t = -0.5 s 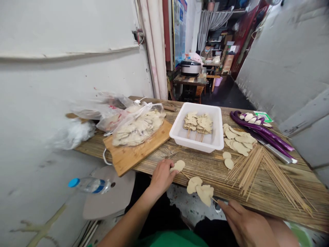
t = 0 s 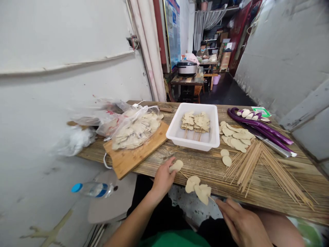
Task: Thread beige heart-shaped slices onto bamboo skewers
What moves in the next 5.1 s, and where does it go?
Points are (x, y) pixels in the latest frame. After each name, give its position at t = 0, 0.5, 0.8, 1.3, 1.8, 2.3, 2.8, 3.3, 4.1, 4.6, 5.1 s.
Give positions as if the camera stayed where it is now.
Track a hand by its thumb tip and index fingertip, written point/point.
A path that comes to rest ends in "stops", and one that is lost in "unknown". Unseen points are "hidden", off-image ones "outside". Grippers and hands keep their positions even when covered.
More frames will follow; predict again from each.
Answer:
bamboo skewer with beige slices: (200, 191) (198, 190) (197, 190) (192, 188) (195, 186) (197, 188) (199, 188) (201, 189) stops
beige heart-shaped slice: (177, 166) (177, 166) (178, 165) (178, 166) (179, 164) (181, 164) (182, 163) (183, 164) (184, 163) stops
left hand: (175, 170)/(176, 158) (176, 170)/(175, 157) (175, 170)/(174, 156) (176, 169)/(174, 155) (183, 168)/(178, 157) (184, 167)/(179, 157) (181, 162)/(181, 163) (187, 168)/(184, 162) (186, 166)/(182, 163) (184, 162)/(182, 162) (183, 161)/(181, 162)
right hand: (224, 210)/(213, 203) (221, 210)/(211, 202) (219, 212)/(209, 203) (210, 206)/(200, 200) (209, 210)/(199, 197) (214, 213)/(202, 199) (215, 212)/(207, 199) (218, 217)/(206, 201) stops

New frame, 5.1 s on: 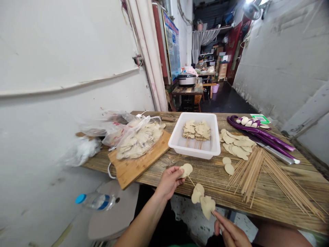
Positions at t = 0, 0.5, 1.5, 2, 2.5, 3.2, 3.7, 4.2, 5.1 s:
bamboo skewer with beige slices: (204, 201) (204, 200) (204, 198) (202, 190) (202, 191) (212, 190) (214, 191) (213, 188) (215, 190)
beige heart-shaped slice: (187, 169) (188, 171) (189, 170) (193, 170) (193, 173) (202, 174) (208, 173) (208, 173) (218, 179)
left hand: (185, 169)/(183, 171) (186, 170)/(185, 171) (188, 171)/(185, 171) (190, 170)/(191, 170) (196, 172)/(193, 170) (199, 175)/(197, 171) (202, 185)/(206, 176) (205, 185)/(207, 173) (217, 187)/(221, 173)

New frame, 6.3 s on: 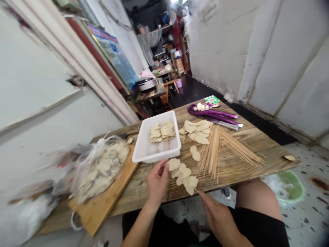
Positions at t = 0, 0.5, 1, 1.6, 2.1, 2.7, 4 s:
bamboo skewer with beige slices: (188, 181) (179, 196) (176, 197) (175, 198) (172, 198) (171, 195) (174, 194)
beige heart-shaped slice: (179, 171) (167, 188) (165, 190) (163, 191) (161, 190) (160, 187) (164, 185)
beige heart-shaped slice: (173, 164) (154, 179) stops
left hand: (169, 165)/(169, 159) (149, 181)/(151, 176) (150, 183)/(151, 175) (151, 184)/(151, 172) (151, 184)/(150, 172) (154, 182)/(152, 174) (154, 180)/(151, 175)
right hand: (207, 204)/(196, 191) (204, 219)/(189, 205) (202, 220)/(186, 207) (201, 221)/(185, 209) (196, 219)/(182, 209) (194, 217)/(182, 206) (194, 213)/(182, 204)

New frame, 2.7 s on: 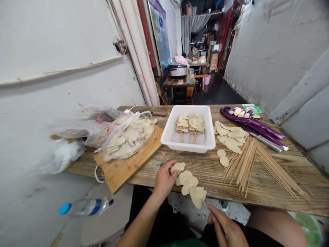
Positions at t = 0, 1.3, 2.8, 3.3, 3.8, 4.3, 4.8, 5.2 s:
bamboo skewer with beige slices: (194, 190) (198, 191) hidden (205, 194) (205, 194) (199, 190) stops
beige heart-shaped slice: (184, 178) (188, 177) hidden (192, 181) (191, 181) (188, 177) (190, 176) (192, 176)
beige heart-shaped slice: (179, 167) (180, 168) (183, 172) (185, 172) (185, 173) (185, 167) (188, 166) (191, 166)
left hand: (178, 171)/(177, 162) (181, 169)/(177, 162) (183, 169)/(181, 165) (185, 170)/(183, 167) (186, 171)/(183, 169) (183, 165)/(184, 164) (187, 162)/(188, 163) (189, 162)/(190, 165)

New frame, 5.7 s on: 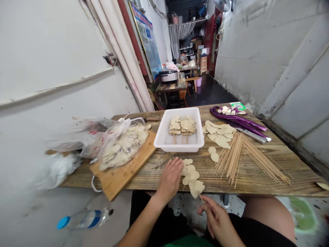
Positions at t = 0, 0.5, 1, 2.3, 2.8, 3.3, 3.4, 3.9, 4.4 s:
bamboo skewer with beige slices: (194, 182) (193, 180) (192, 183) (188, 184) (189, 183) (189, 183) (189, 183) (189, 182) (186, 185)
beige heart-shaped slice: (189, 170) (189, 169) (191, 170) hidden (189, 170) (187, 170) (187, 170) (185, 170) (181, 170)
beige heart-shaped slice: (187, 162) (188, 161) (190, 162) (191, 162) (190, 164) (188, 163) (187, 163) (185, 162) (180, 162)
left hand: (182, 174)/(186, 164) (185, 178)/(188, 162) (189, 177)/(192, 164) (186, 165)/(190, 169) (182, 167)/(194, 161) (183, 167)/(191, 168) (182, 166)/(192, 166) (176, 164)/(184, 155) (175, 164)/(179, 163)
right hand: (202, 202)/(197, 197) (200, 200)/(195, 200) (196, 202)/(191, 205) (190, 204)/(186, 208) (190, 205)/(186, 209) (191, 204)/(187, 208) (191, 204)/(188, 207) (193, 203)/(189, 207) (192, 207)/(187, 214)

